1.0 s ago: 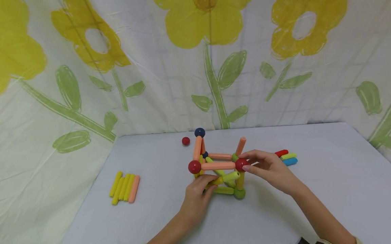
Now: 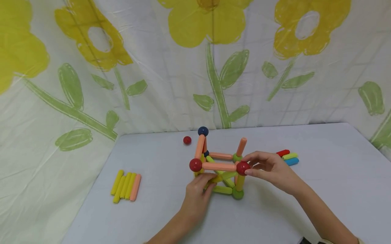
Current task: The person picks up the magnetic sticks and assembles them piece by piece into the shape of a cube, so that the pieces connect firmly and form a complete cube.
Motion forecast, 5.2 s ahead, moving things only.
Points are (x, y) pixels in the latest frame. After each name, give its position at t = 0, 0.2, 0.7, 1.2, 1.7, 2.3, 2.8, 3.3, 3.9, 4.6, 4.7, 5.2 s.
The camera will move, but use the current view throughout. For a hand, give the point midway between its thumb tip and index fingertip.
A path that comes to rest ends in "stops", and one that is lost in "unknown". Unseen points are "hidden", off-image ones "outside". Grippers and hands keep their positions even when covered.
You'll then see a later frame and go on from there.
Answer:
magnetic stick cube frame: (220, 165) (220, 165) (220, 166) (220, 166) (220, 165) (223, 162) (229, 157) stops
joined yellow and lime sticks: (221, 178) (221, 177) (220, 179) (219, 179) (219, 178) (214, 170) (209, 156) hidden hidden hidden hidden hidden
red magnetic ball: (187, 140) (187, 140) (187, 140) (187, 140) (187, 140) (187, 140) (187, 140) (188, 140) (189, 139) (188, 125) (194, 123) (221, 130)
left hand: (215, 182) (215, 182) (212, 183) (197, 183) (196, 186) (196, 161) (203, 144) (189, 131) (187, 138) (187, 123) (192, 121) (219, 130)
right hand: (242, 167) (242, 166) (243, 166) (250, 155) (237, 153) (247, 165) (246, 179) (245, 180) (246, 179) (247, 179) (248, 178) (250, 169)

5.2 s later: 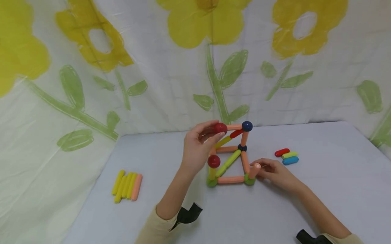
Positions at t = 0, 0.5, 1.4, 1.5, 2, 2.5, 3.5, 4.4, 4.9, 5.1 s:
red magnetic ball: (221, 129) (246, 144) (258, 161) (256, 159) (253, 155) stops
long peach magnetic stick: (137, 187) (137, 187) (137, 187) (137, 187) (137, 187) (137, 187) (137, 187) (137, 187) (145, 189) (146, 189)
left hand: (219, 129) (246, 144) (257, 160) (256, 158) (252, 154) (252, 154) (215, 137) (137, 176) (144, 186) (145, 186)
right hand: (250, 168) (246, 161) (248, 163) (248, 163) (248, 163) (251, 165) (250, 176) stops

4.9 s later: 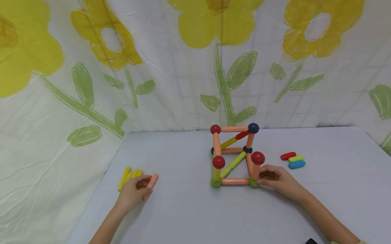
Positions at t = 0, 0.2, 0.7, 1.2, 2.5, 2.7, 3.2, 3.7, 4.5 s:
long peach magnetic stick: (150, 186) (152, 186) (156, 178) (184, 154) (238, 151) (237, 153) (240, 160) stops
left hand: (149, 183) (150, 183) (154, 174) (182, 152) (233, 153) (234, 155) (239, 161) (239, 162) (214, 157)
right hand: (254, 179) (255, 178) (255, 178) (252, 176) (253, 176) (253, 176) (253, 176) (253, 177) (261, 172)

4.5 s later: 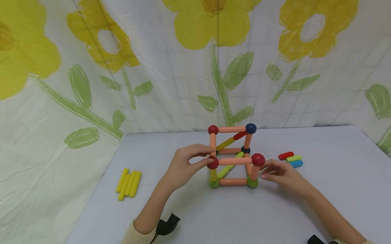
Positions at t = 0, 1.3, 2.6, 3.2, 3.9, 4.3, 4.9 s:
long yellow magnetic stick: (135, 184) (143, 186) (181, 169) (213, 186) (222, 192) (223, 192) (221, 189)
short blue magnetic stick: (296, 164) (293, 166) (288, 157) (270, 174) (253, 190) (252, 193) (253, 186)
left hand: (212, 157) (144, 178) (185, 167) (221, 187) (229, 193) (230, 194) (228, 190)
right hand: (259, 172) (290, 166) (283, 158) (264, 178) (247, 193) (244, 196) (253, 188)

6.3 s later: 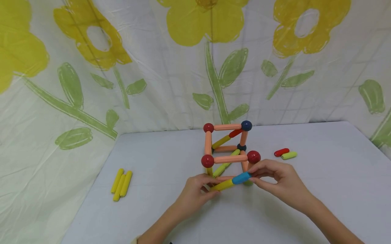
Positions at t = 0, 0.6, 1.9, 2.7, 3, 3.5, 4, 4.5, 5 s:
magnetic stick cube frame: (229, 154) (229, 154) (229, 154) (229, 154) (229, 154) (229, 154) (228, 155) (221, 155) (217, 155)
red magnetic ball: (254, 157) (254, 157) (254, 157) (255, 157) (255, 157) (256, 159) (255, 163) (242, 164) (235, 165)
long peach magnetic stick: (231, 159) (231, 159) (231, 158) (231, 159) (232, 159) (232, 160) (231, 162) (219, 161) (213, 160)
long yellow magnetic stick: (222, 186) (223, 182) (224, 177) (225, 175) (225, 175) (224, 174) (222, 175) (212, 173) (207, 171)
short blue magnetic stick: (242, 178) (244, 178) (245, 171) (243, 168) (243, 167) (241, 167) (240, 170) (229, 169) (222, 169)
left hand: (219, 188) (211, 182) (208, 162) (207, 161) (208, 161) (208, 161) (206, 161) (195, 158) (189, 155)
right hand: (248, 176) (242, 179) (252, 168) (247, 162) (246, 161) (246, 162) (250, 164) (239, 165) (243, 148)

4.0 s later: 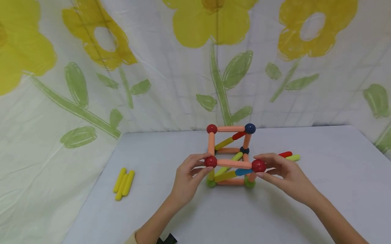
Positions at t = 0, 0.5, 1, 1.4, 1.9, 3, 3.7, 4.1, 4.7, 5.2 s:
magnetic stick cube frame: (232, 157) (224, 157) (221, 156) (221, 156) (224, 156) stops
red magnetic ball: (258, 165) (246, 166) (238, 167) (231, 169) (206, 165) (203, 160) stops
long peach magnetic stick: (234, 164) (222, 162) (216, 161) (211, 159) (203, 148) (204, 143) stops
long yellow magnetic stick: (225, 176) (215, 174) (210, 173) (206, 170) hidden (208, 149) stops
short blue magnetic stick: (244, 171) (232, 171) (225, 171) (219, 170) hidden hidden hidden hidden hidden hidden
long yellow magnetic stick: (128, 183) (128, 183) (128, 183) (128, 183) (128, 183) (128, 183) (128, 183) (138, 188) (144, 185) (155, 173)
left hand: (209, 162) (198, 159) (192, 156) (189, 151) (194, 131) (146, 148) (128, 172) (139, 181) (144, 180) (155, 169)
right hand: (253, 166) (242, 167) (246, 150) (240, 157) (244, 177) (243, 181) stops

